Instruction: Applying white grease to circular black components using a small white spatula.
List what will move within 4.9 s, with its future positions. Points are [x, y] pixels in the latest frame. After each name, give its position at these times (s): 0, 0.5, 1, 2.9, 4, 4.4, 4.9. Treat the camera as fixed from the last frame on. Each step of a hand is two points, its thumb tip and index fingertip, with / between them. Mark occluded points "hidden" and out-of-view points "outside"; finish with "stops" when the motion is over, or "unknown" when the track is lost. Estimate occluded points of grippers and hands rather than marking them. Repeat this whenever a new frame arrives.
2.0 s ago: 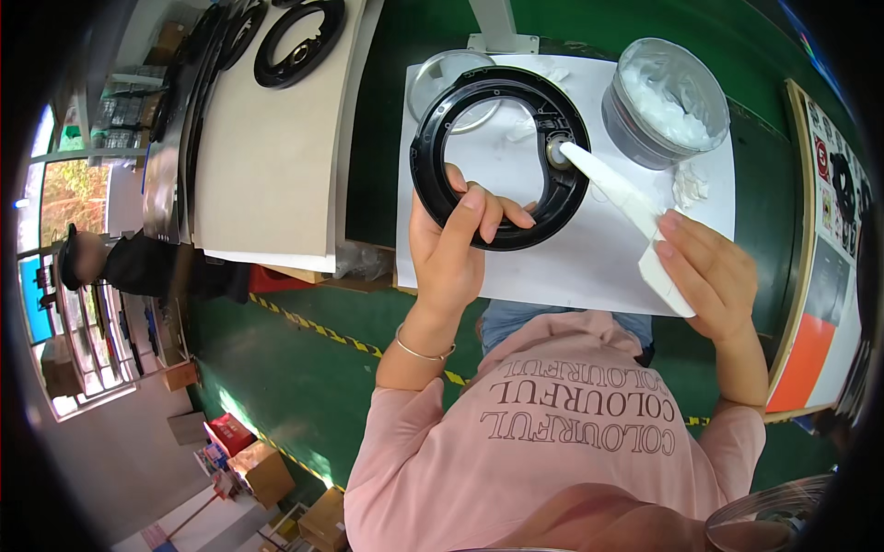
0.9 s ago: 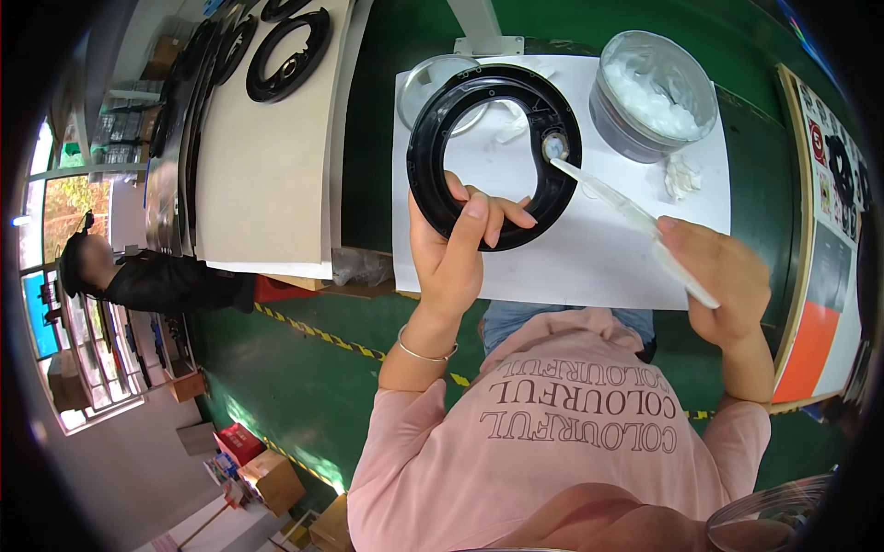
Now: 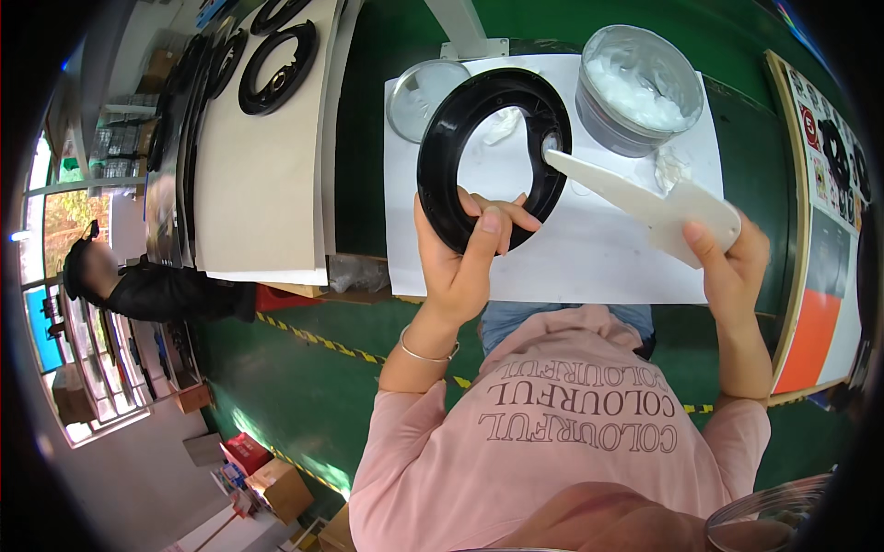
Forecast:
black plastic ring with brass insert: [495, 160] [500, 164] [503, 161] hidden [523, 149] [527, 146] [535, 147]
white spatula: [656, 208] [661, 208] [635, 212] [650, 217] [660, 214] stops
left hand: [492, 214]/[475, 204] [462, 191]/[460, 179] [474, 192]/[467, 180] unknown
right hand: [685, 233]/[683, 213] [694, 246]/[696, 219] [665, 260]/[668, 233] [676, 265]/[680, 248] [691, 265]/[688, 246] [694, 260]/[692, 242] [694, 255]/[692, 235]

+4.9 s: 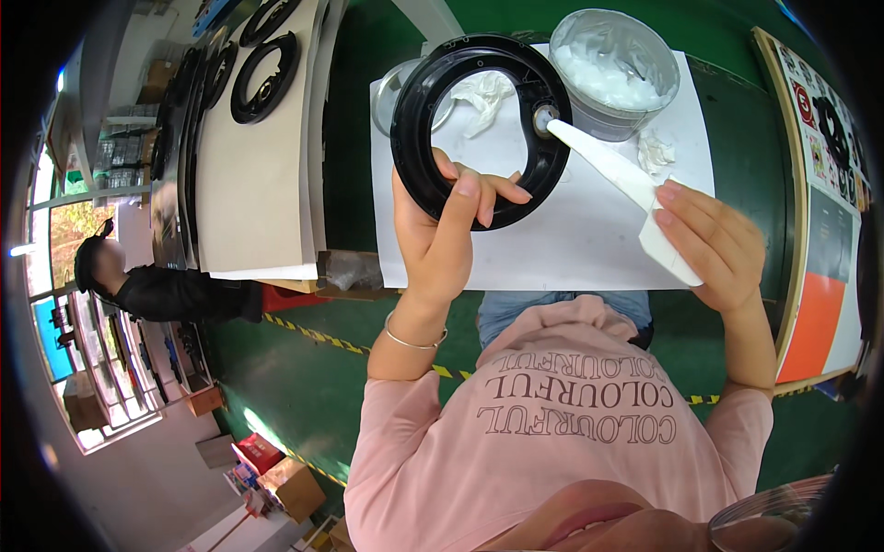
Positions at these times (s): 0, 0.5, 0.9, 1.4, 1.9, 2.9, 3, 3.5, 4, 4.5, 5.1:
black plastic ring with brass insert: [481, 132] [475, 127] [472, 141] [488, 135] [510, 130] [842, 241] stops
black plastic ring with brass insert: [264, 79] [264, 79] [264, 79] [264, 79] [264, 79] [264, 79] [264, 79] [264, 79] [281, 73] [373, 116] [459, 152]
white spatula: [635, 190] [693, 127] [695, 152] [764, 103] [729, 46] [700, 48] [703, 51] [731, 56] [732, 55] [733, 48] outside
left hand: [469, 177]/[455, 169] [463, 170]/[450, 163] [436, 176]/[432, 163] [439, 178]/[439, 163] [439, 162]/[446, 139] [827, 255]/[820, 222] [813, 274]/[813, 235] [427, 120]/[429, 85] [266, 85]/[259, 102] [351, 137]/[352, 113] [460, 172]/[455, 158]
right hand: [675, 235]/[669, 212] [726, 165]/[718, 145] [717, 190]/[710, 173] [781, 144]/[782, 133] [743, 74]/[746, 62] [728, 89]/[723, 68] [728, 87]/[721, 68] [745, 90]/[746, 77] [743, 84]/[744, 73] [746, 78]/[752, 68] unknown

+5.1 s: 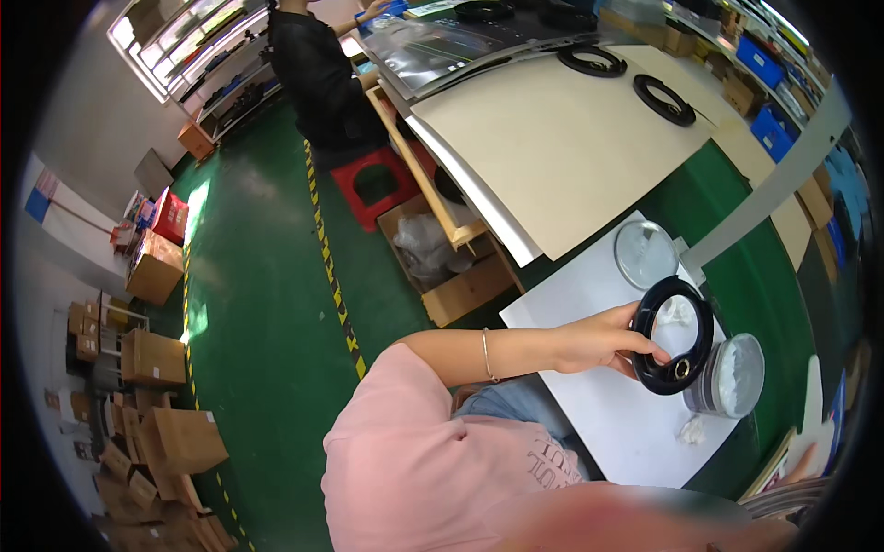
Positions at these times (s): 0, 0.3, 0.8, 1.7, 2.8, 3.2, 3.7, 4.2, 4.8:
black plastic ring with brass insert: [671, 335] [645, 345] [648, 367] [669, 363] [670, 340] [671, 342] [668, 337] [680, 342] [678, 351]
white spatula: [812, 417] [785, 394] [769, 424] [727, 459] [732, 470] [736, 469] [742, 503] [776, 449] [769, 431]
left hand: [658, 342]/[656, 329] [613, 362]/[619, 344] [609, 377]/[616, 366] [642, 366]/[646, 357] [627, 331]/[644, 326] [627, 321]/[641, 328] [622, 313]/[637, 323] [641, 350]/[645, 347] [640, 353]/[646, 354]
right hand: [818, 449]/[825, 449] [804, 401]/[824, 379] [786, 420]/[795, 410] [729, 487]/[750, 476] [739, 495]/[745, 483] [736, 490]/[735, 475] [730, 493]/[738, 481] [791, 458]/[810, 437] [787, 429]/[797, 413]

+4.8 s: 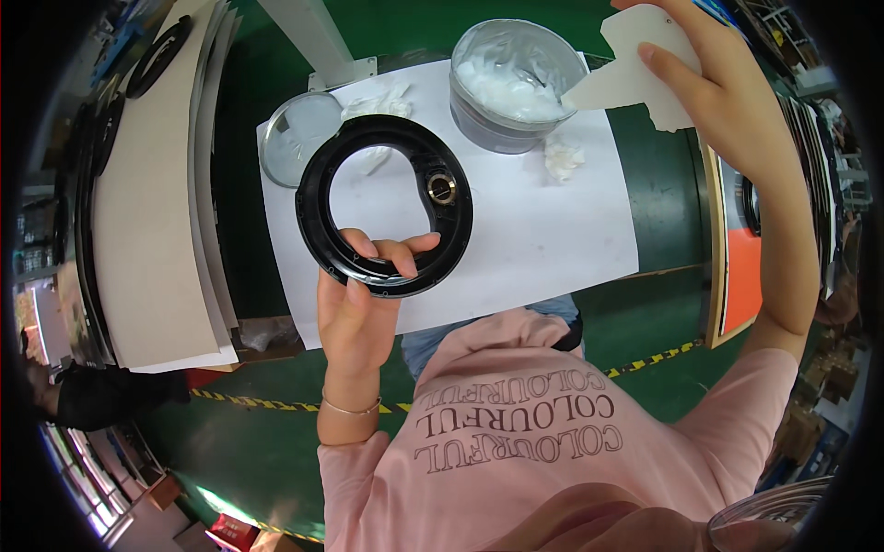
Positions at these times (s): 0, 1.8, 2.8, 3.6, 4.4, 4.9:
black plastic ring with brass insert: [384, 206] hidden [398, 193] [395, 195] [386, 190] [387, 188]
white spatula: [635, 79] [584, 215] [589, 212] [588, 179] [569, 166] [560, 160]
right hand: [658, 50]/[643, 19] [635, 257]/[629, 280] [651, 261]/[635, 269] [658, 193]/[651, 182] unknown

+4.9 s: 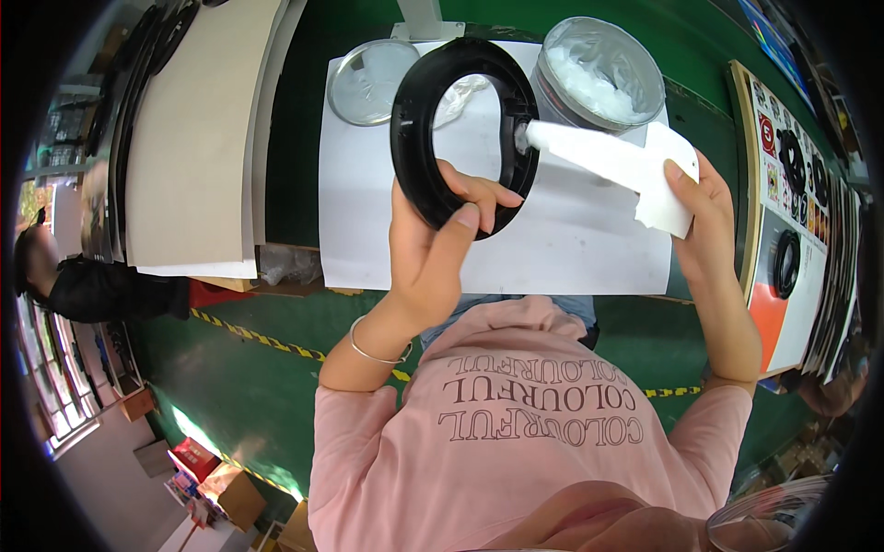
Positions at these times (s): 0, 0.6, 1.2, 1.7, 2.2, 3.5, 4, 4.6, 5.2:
black plastic ring with brass insert: [464, 138] [480, 147] [479, 144] [466, 143] [475, 148] [476, 144] [485, 148] [465, 138] [472, 139]
white spatula: [624, 164] [624, 203] [667, 186] [677, 202] [697, 194] [646, 203] [634, 199] [701, 138] [718, 170]
left hand: [468, 209]/[463, 184] [423, 184]/[437, 158] [432, 187]/[444, 159] [416, 187]/[425, 162] [459, 197]/[449, 182] [470, 209]/[458, 195] [484, 212]/[474, 208] [437, 179]/[430, 168] [437, 181]/[435, 167]
right hand: [668, 166]/[656, 145] [669, 244]/[678, 235] [708, 228]/[713, 216] [697, 244]/[690, 229] [735, 233]/[743, 206] [689, 232]/[689, 210] [670, 216]/[665, 188] [713, 182]/[711, 156] [741, 213]/[743, 188]

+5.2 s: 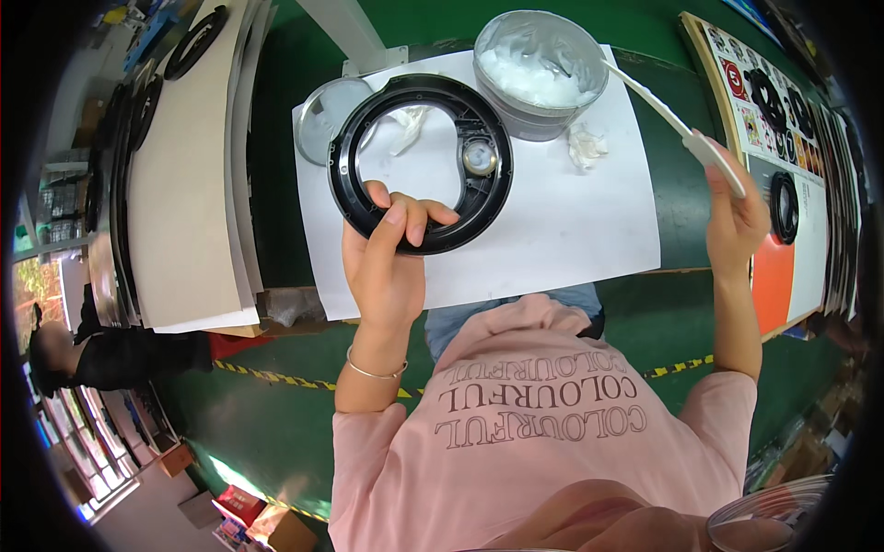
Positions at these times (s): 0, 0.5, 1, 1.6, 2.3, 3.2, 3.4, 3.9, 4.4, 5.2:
white spatula: [682, 130] [616, 94] [653, 132] [627, 188] [626, 174] [614, 171] [605, 181] [601, 174] [603, 176] [620, 181]
left hand: [396, 209]/[392, 197] [396, 213]/[392, 202] [397, 211]/[392, 202] [419, 227]/[405, 218] [442, 236]/[430, 237] [447, 229]/[435, 228] [445, 225]/[432, 223] [432, 221]/[418, 218] [444, 224]/[434, 220] [400, 201]/[397, 189]
right hand: [717, 168]/[713, 142] [662, 161]/[640, 128] [697, 208]/[672, 167] [674, 210]/[681, 180] [671, 184]/[674, 141] [660, 186]/[663, 155] [658, 200]/[649, 179] [660, 194]/[645, 178] [646, 187]/[641, 160] [663, 203]/[664, 179]

